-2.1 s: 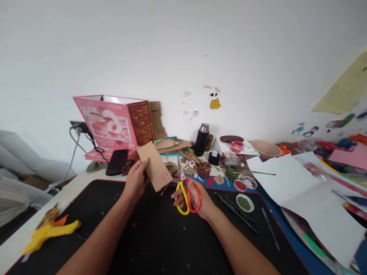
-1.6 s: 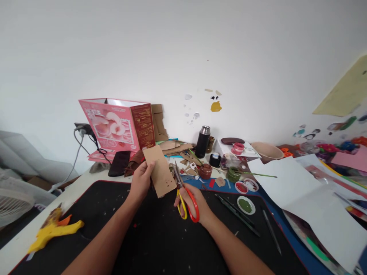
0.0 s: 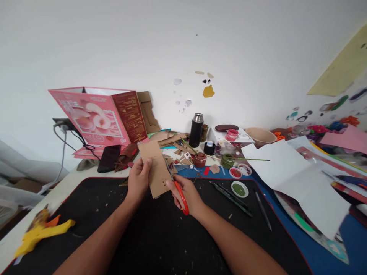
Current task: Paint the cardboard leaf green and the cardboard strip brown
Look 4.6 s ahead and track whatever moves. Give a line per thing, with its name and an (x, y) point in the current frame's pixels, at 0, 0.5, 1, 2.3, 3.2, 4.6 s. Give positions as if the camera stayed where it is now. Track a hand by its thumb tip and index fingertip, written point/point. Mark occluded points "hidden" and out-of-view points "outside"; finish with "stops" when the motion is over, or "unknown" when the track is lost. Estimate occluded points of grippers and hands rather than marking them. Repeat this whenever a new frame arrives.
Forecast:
right hand: (163, 183)/(169, 188) (163, 183)/(172, 190) (163, 184)/(170, 191) (166, 183)/(170, 191) (170, 184)/(160, 188) (168, 178)/(172, 190)

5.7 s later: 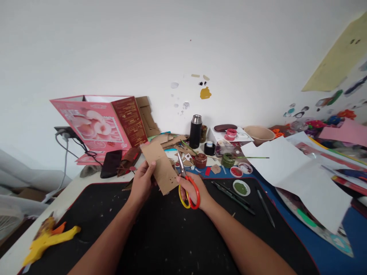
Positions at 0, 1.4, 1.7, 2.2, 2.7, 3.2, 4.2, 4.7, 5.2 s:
scissors with red and yellow handles: (186, 183) (198, 174) (192, 178) (181, 185) (183, 186) (186, 184) (187, 183) (192, 179) (192, 178)
rectangular brown cardboard strip: (160, 167) (168, 171) (159, 167) (134, 162) (143, 165) (150, 167) (152, 168) (149, 164) (154, 164)
left hand: (156, 161)/(158, 161) (178, 197)/(179, 193) (165, 167)/(163, 181) (144, 159)/(140, 161) (154, 164)/(153, 172) (165, 167)/(161, 181) (167, 166)/(165, 182) (159, 164)/(156, 173) (161, 166)/(154, 171)
right hand: (175, 177)/(178, 181) (191, 162)/(192, 170) (183, 168)/(183, 175) (181, 177)/(167, 182) (177, 175)/(170, 183) (181, 172)/(175, 182) (182, 170)/(178, 183) (186, 166)/(183, 176) (184, 167)/(182, 176)

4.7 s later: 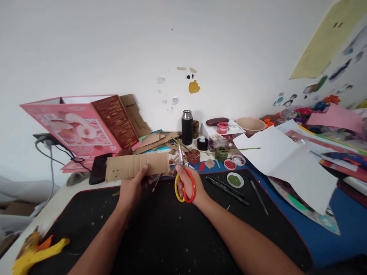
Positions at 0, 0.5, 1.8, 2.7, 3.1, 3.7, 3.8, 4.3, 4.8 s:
scissors with red and yellow handles: (184, 176) (184, 175) (184, 175) (181, 181) (180, 182) (176, 188) (176, 189) (175, 192) (177, 187)
rectangular brown cardboard strip: (138, 166) (143, 165) (141, 164) (149, 170) (148, 166) (142, 168) (142, 170) (150, 171) (141, 162)
left hand: (148, 164)/(147, 174) (151, 167)/(145, 172) (147, 166)/(142, 170) (151, 169)/(144, 177) (150, 167)/(146, 174) (141, 162)/(148, 159) (142, 163)/(154, 161) (146, 167)/(152, 166) (140, 161)/(142, 159)
right hand: (176, 164)/(175, 175) (174, 166)/(174, 174) (173, 167)/(175, 172) (169, 174)/(173, 179) (167, 175)/(172, 182) (174, 172)/(157, 190) (176, 170)/(157, 198) (177, 171)/(168, 213) (177, 166)/(156, 191)

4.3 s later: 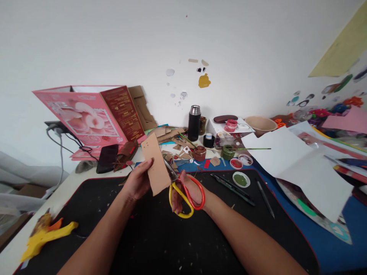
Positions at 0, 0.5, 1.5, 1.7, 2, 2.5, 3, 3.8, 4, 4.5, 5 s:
scissors with red and yellow handles: (181, 187) (183, 182) (188, 174) (188, 173) (188, 173) (190, 171) (193, 169) (194, 167) (195, 166) (199, 165) (199, 165)
rectangular brown cardboard strip: (156, 164) (147, 155) (151, 152) (149, 152) (156, 155) (160, 154) (160, 152) (163, 153) (164, 152) (166, 153) (165, 166)
left hand: (153, 160)/(158, 160) (147, 153)/(149, 152) (156, 158)/(153, 162) (155, 157)/(155, 160) (161, 161)/(160, 165) (141, 152)/(139, 158) (143, 153)/(141, 157) (144, 152)/(143, 157) (145, 153)/(144, 156) (147, 157)/(149, 156) (151, 163)/(149, 158)
right hand: (184, 166)/(173, 206) (184, 161)/(162, 184) (181, 161)/(177, 173) (179, 162)/(179, 173) (177, 166)/(179, 172) (180, 164)/(182, 169) (184, 159)/(185, 167) (184, 160)/(187, 165) (186, 158)/(189, 164) (190, 154)/(194, 165) (189, 155)/(193, 165)

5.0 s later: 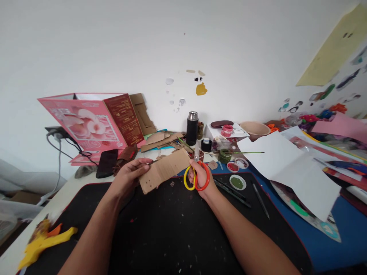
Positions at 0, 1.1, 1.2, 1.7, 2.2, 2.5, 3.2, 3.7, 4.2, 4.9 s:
scissors with red and yellow handles: (197, 169) (187, 177) (187, 177) (187, 176) (186, 178) (184, 179) (181, 183) (180, 184) (181, 183) (182, 181)
rectangular brown cardboard strip: (165, 170) (164, 173) (165, 174) (168, 180) (167, 178) (165, 176) (156, 166) (145, 159) (147, 158) (155, 160)
left hand: (151, 167)/(149, 162) (163, 166)/(163, 168) (164, 167)/(164, 170) (168, 173)/(170, 177) (167, 170)/(168, 174) (165, 168)/(165, 172) (154, 160)/(154, 162) (143, 156)/(142, 155) (147, 157)/(145, 156) (154, 160)/(151, 160)
right hand: (188, 159)/(192, 169) (178, 167)/(179, 176) (178, 167)/(179, 177) (179, 166)/(181, 178) (177, 168)/(179, 180) (176, 169)/(178, 182) (171, 174)/(177, 188) (173, 173)/(170, 183) (168, 177)/(170, 180) (170, 176)/(175, 180)

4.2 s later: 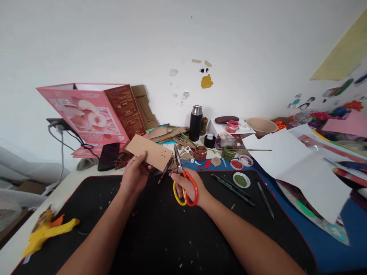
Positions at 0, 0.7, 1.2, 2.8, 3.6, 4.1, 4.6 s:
rectangular brown cardboard strip: (149, 153) (157, 154) (160, 156) (175, 165) (171, 165) (160, 158) (153, 155)
left hand: (148, 152)/(146, 150) (156, 155)/(153, 154) (159, 156)/(156, 157) (173, 177)/(156, 146) (166, 169)/(170, 175) unknown
right hand: (171, 173)/(172, 175) (172, 172)/(177, 176) (172, 171)/(178, 175) (176, 171)/(181, 175) (169, 175)/(174, 176) (171, 171)/(176, 173) (173, 171)/(177, 172)

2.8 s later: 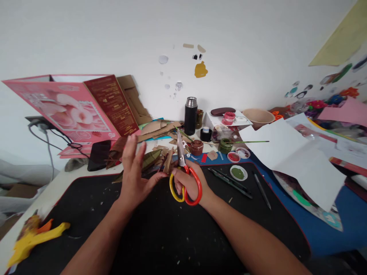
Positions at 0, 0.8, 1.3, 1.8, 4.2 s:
scissors with red and yellow handles: (184, 173) (179, 174) (180, 172) (181, 170) (196, 155)
rectangular brown cardboard strip: (168, 162) (164, 162) (152, 155) (144, 152) hidden
left hand: (167, 175)/(145, 143) (159, 167)/(164, 173) unknown
right hand: (169, 169)/(176, 172) (162, 173)/(168, 173) (165, 169)/(170, 170) (167, 169)/(172, 169) (183, 156)/(188, 157)

